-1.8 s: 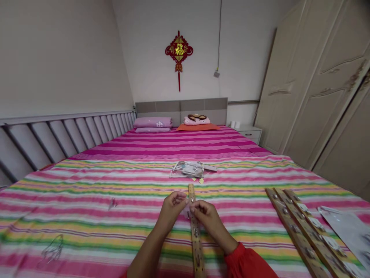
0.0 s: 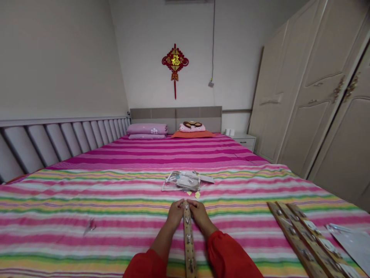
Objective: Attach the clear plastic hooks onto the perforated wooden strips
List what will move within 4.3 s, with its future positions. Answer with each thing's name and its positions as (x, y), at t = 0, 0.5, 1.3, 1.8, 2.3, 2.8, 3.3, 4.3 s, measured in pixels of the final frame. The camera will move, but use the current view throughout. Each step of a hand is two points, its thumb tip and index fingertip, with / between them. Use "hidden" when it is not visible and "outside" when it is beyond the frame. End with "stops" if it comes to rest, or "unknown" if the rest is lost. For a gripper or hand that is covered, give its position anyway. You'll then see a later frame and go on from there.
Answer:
left hand: (186, 206)/(187, 200) (178, 209)/(176, 202) outside/(166, 261) outside outside outside outside outside
right hand: (187, 204)/(185, 202) (192, 207)/(191, 206) outside/(209, 276) outside outside outside outside outside

